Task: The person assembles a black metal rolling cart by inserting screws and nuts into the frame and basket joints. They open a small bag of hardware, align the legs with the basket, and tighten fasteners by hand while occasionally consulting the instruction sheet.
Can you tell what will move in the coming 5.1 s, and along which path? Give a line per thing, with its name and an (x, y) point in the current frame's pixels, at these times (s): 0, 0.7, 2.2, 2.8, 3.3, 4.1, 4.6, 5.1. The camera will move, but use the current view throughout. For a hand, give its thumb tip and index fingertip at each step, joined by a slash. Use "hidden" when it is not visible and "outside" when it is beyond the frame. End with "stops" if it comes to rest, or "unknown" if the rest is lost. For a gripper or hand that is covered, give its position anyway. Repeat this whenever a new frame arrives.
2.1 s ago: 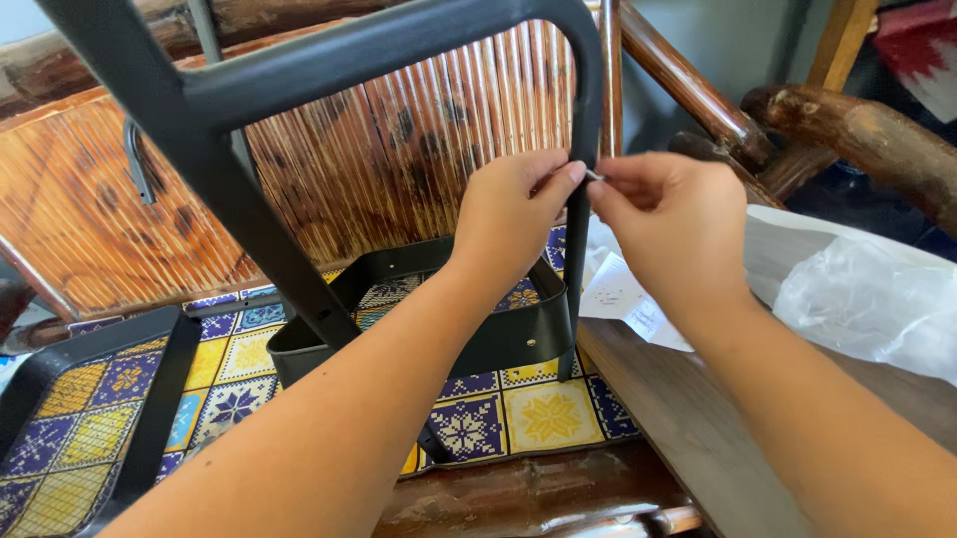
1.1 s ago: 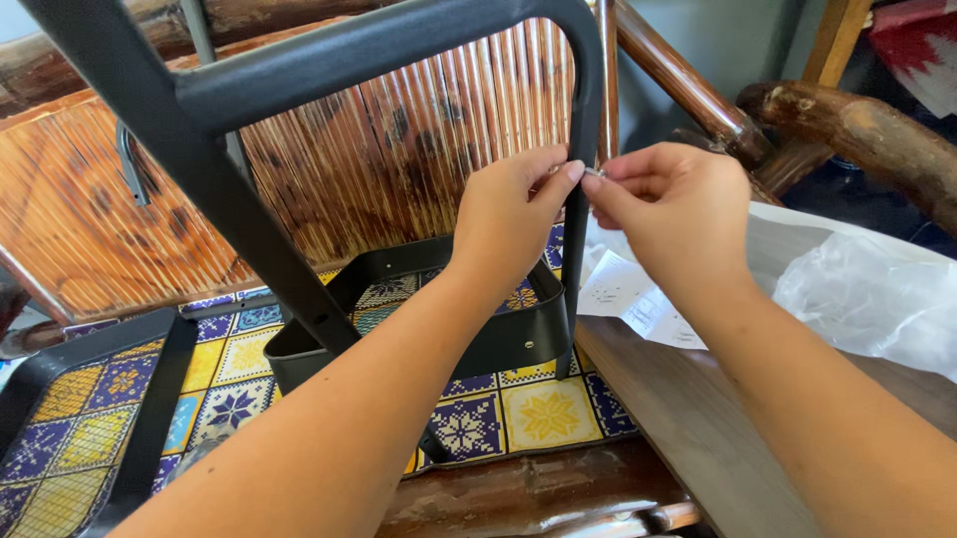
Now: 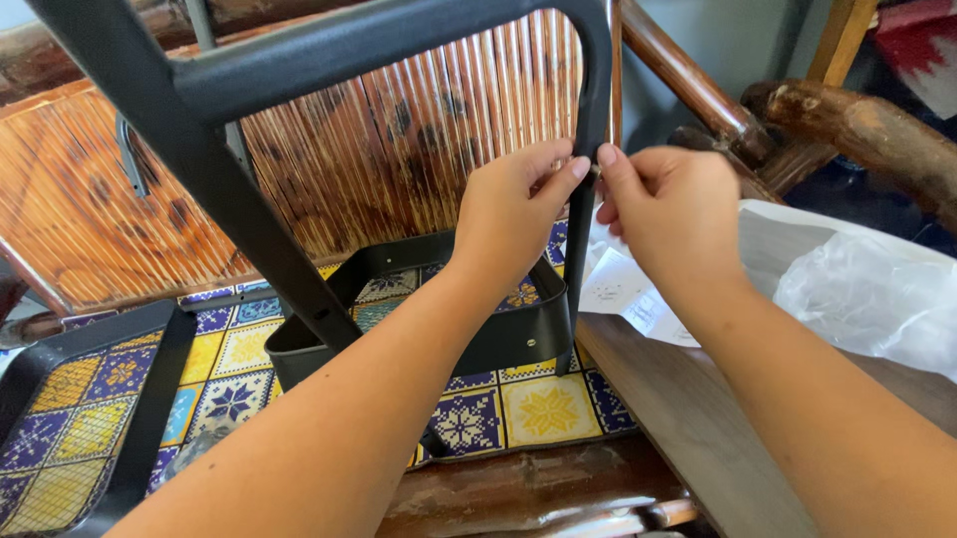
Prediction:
black metal U-shaped cart frame with crossbar: (236, 203) (239, 205) (267, 229) (272, 198) (268, 213) (281, 221) (294, 213) (294, 213)
black mesh-bottom basket: (416, 303) (416, 303) (401, 251) (395, 155) (414, 153) stops
left hand: (583, 165)/(575, 165) (586, 164)/(579, 161) (266, 282)/(271, 285) (242, 196)/(264, 196) (276, 178)/(310, 187) (278, 193)/(305, 201) (282, 203)/(312, 204) (283, 204)/(314, 207)
right hand: (599, 159)/(605, 194) (590, 182)/(609, 172) (598, 167)/(594, 162) (615, 167)/(610, 163) (619, 168)/(614, 172) (609, 165)/(620, 173) (614, 158)/(617, 189) (614, 164)/(627, 198)

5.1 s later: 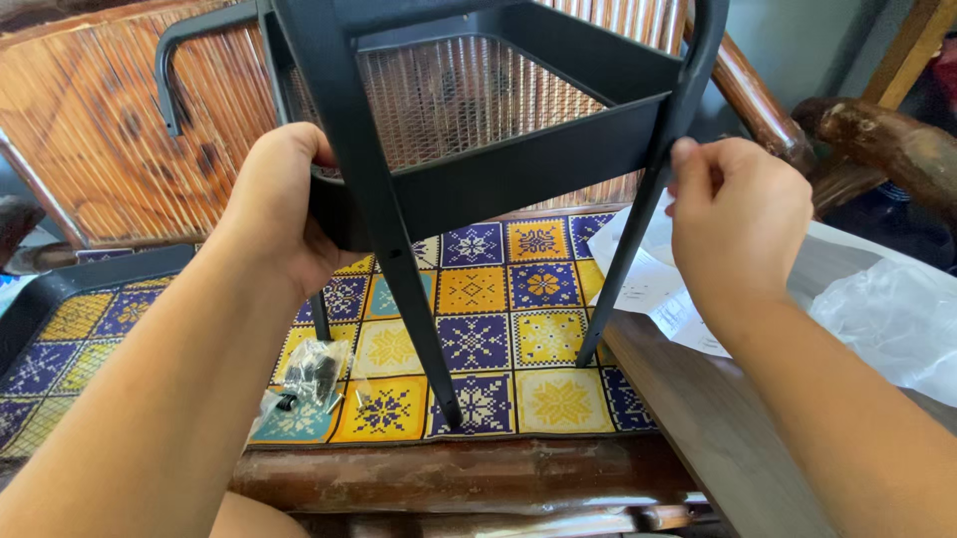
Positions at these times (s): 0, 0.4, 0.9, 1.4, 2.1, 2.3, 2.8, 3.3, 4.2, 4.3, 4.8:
right hand: (682, 149)/(688, 188) (681, 135)/(687, 145) (693, 132)/(689, 154) (688, 134)/(671, 176) (691, 141)/(689, 157) (668, 158)/(680, 162) (677, 155)/(675, 181) (677, 146)/(672, 179) (686, 147)/(698, 155) (689, 141)/(692, 152) (705, 134)/(700, 143)

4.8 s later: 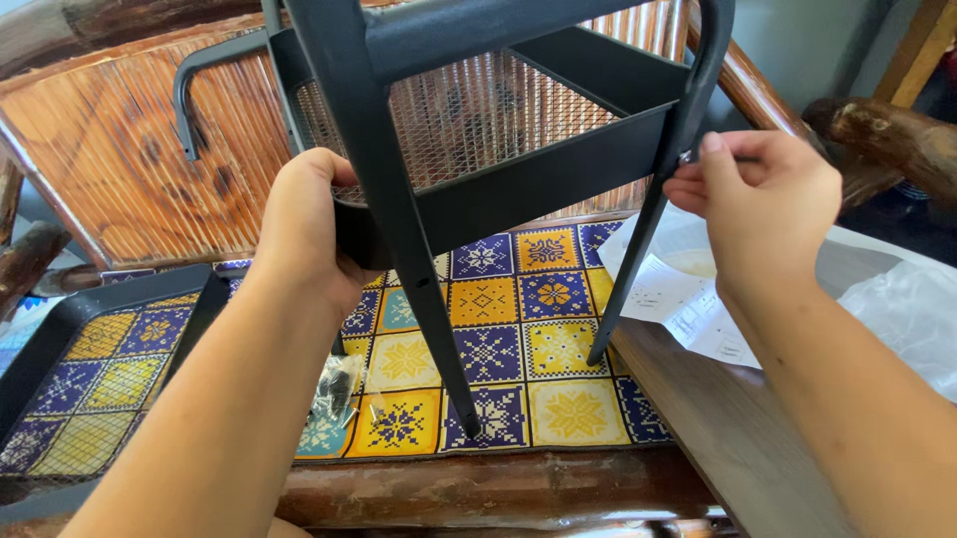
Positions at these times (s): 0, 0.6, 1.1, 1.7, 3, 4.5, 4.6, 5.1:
black metal U-shaped cart frame with crossbar: (386, 179) (386, 179) (386, 179) (386, 179) (393, 191) (403, 177) stops
black mesh-bottom basket: (473, 123) (471, 125) (467, 123) (465, 123) (485, 148) (473, 145) (468, 148) (425, 161)
left hand: (351, 166)/(372, 168) (354, 167)/(376, 170) (355, 169)/(368, 173) (348, 165)/(355, 174) (364, 175)/(386, 177) (291, 187)/(372, 198) (273, 239)/(328, 256) (316, 374)/(339, 348)
right hand: (708, 142)/(705, 151) (687, 151)/(693, 160) (679, 141)/(664, 175) (707, 135)/(695, 163) (744, 16)/(748, 82) (396, 283)/(392, 219) (391, 282)/(394, 218) (374, 280)/(381, 219)

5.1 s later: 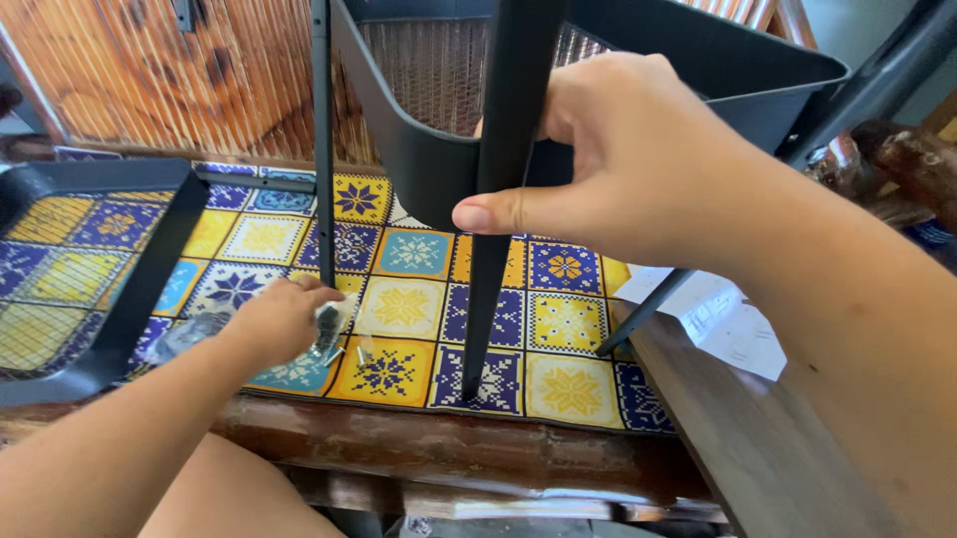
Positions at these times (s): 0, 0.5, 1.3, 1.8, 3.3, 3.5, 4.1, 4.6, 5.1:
black metal U-shaped cart frame with crossbar: (511, 117) (499, 120) (515, 102) (504, 91) (544, 96) (551, 89) (557, 79) stops
black mesh-bottom basket: (561, 93) (541, 88) (593, 85) (623, 87) (578, 97) (580, 94) (586, 75) (576, 79) (572, 81)
silver screw: hidden (361, 347) (357, 95) hidden (686, 39) (698, 45) (598, 170) (540, 244) (534, 245)
left hand: (308, 320)/(336, 297) (363, 356)/(360, 348) (340, 85)/(367, 80) (502, 59)/(485, 60) (452, 95)/(374, 37) (454, 95)/(374, 26) (452, 110)/(376, 47) (441, 124)/(373, 52) (440, 120)/(370, 50)
right hand: (466, 229)/(476, 157) (451, 223)/(449, 158) (488, 224)/(485, 156) (490, 227)/(484, 159) (579, 57)/(595, 69) (582, 46)/(608, 75) (574, 125)/(544, 163) (538, 258)/(535, 237) (515, 254)/(538, 244)

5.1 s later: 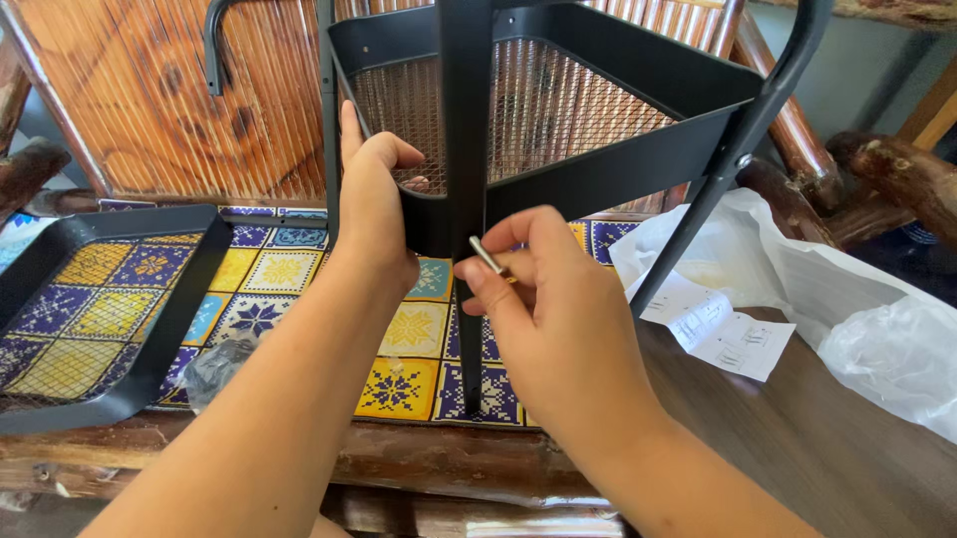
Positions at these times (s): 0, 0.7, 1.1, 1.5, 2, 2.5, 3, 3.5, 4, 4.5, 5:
black metal U-shaped cart frame with crossbar: (467, 127) (467, 127) (467, 127) (467, 127) (471, 116) (490, 115) (492, 119) (491, 117) (488, 122) (477, 117) (471, 83)
black mesh-bottom basket: (526, 114) (530, 111) (530, 110) (530, 112) (524, 108) (526, 113) (532, 114) (534, 109) (539, 105) (558, 110) (554, 112)
silver screw: (486, 256) (483, 243) (486, 226) (490, 222) hidden hidden hidden hidden hidden hidden (424, 118)
left hand: (409, 154)/(353, 97) (415, 152)/(357, 94) (419, 150)/(364, 97) (419, 149)/(361, 88) (422, 152)/(363, 103) (403, 153)/(350, 100) (415, 151)/(356, 97) (413, 148)/(359, 92) (416, 138)/(359, 76) (413, 140)/(374, 69) (409, 146)/(363, 90)
right hand: (468, 264)/(492, 255) (466, 237)/(485, 260) (492, 225)/(480, 252) (483, 229)/(489, 244) (459, 63)/(431, 84) (472, 50)/(433, 81) (467, 51)/(429, 78) (467, 54)/(425, 80) (460, 57)/(420, 73) (459, 66)/(413, 76) (435, 148)/(442, 125)

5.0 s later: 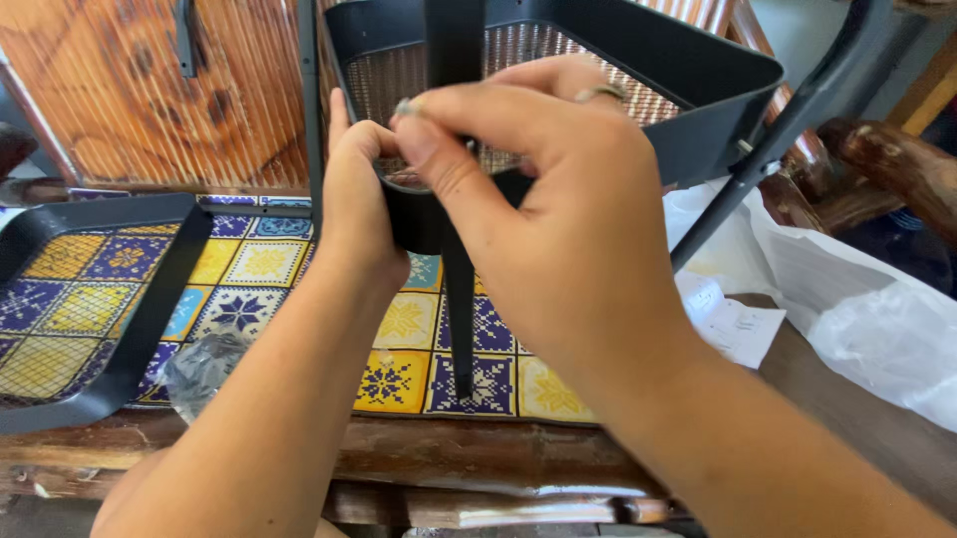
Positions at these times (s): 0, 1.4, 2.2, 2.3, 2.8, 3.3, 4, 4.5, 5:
black metal U-shaped cart frame with crossbar: (455, 72) (499, 171) (484, 146) (488, 147) (466, 108) (464, 113) (464, 112) (461, 113) (449, 111)
black mesh-bottom basket: (541, 105) (422, 282) (386, 297) (387, 300) (384, 335) stops
silver screw: (404, 109) (487, 112) (471, 80) (473, 89) (554, 153) (487, 224) (477, 210) (476, 210) (732, 198)
left hand: (391, 139)/(343, 80) (331, 340)/(334, 309) (284, 359)/(277, 362) (291, 344)/(262, 328) outside/(497, 32) (461, 209)/(472, 191) (458, 214)/(460, 187) (459, 222)/(460, 182) (455, 198)/(479, 189)
right hand: (416, 141)/(423, 117) (497, 124)/(482, 181) (478, 106)/(466, 158) (481, 107)/(469, 158) (548, 181)/(525, 193) (504, 245)/(509, 237) (486, 226)/(502, 231) (490, 206)/(474, 219) (739, 160)/(727, 157)

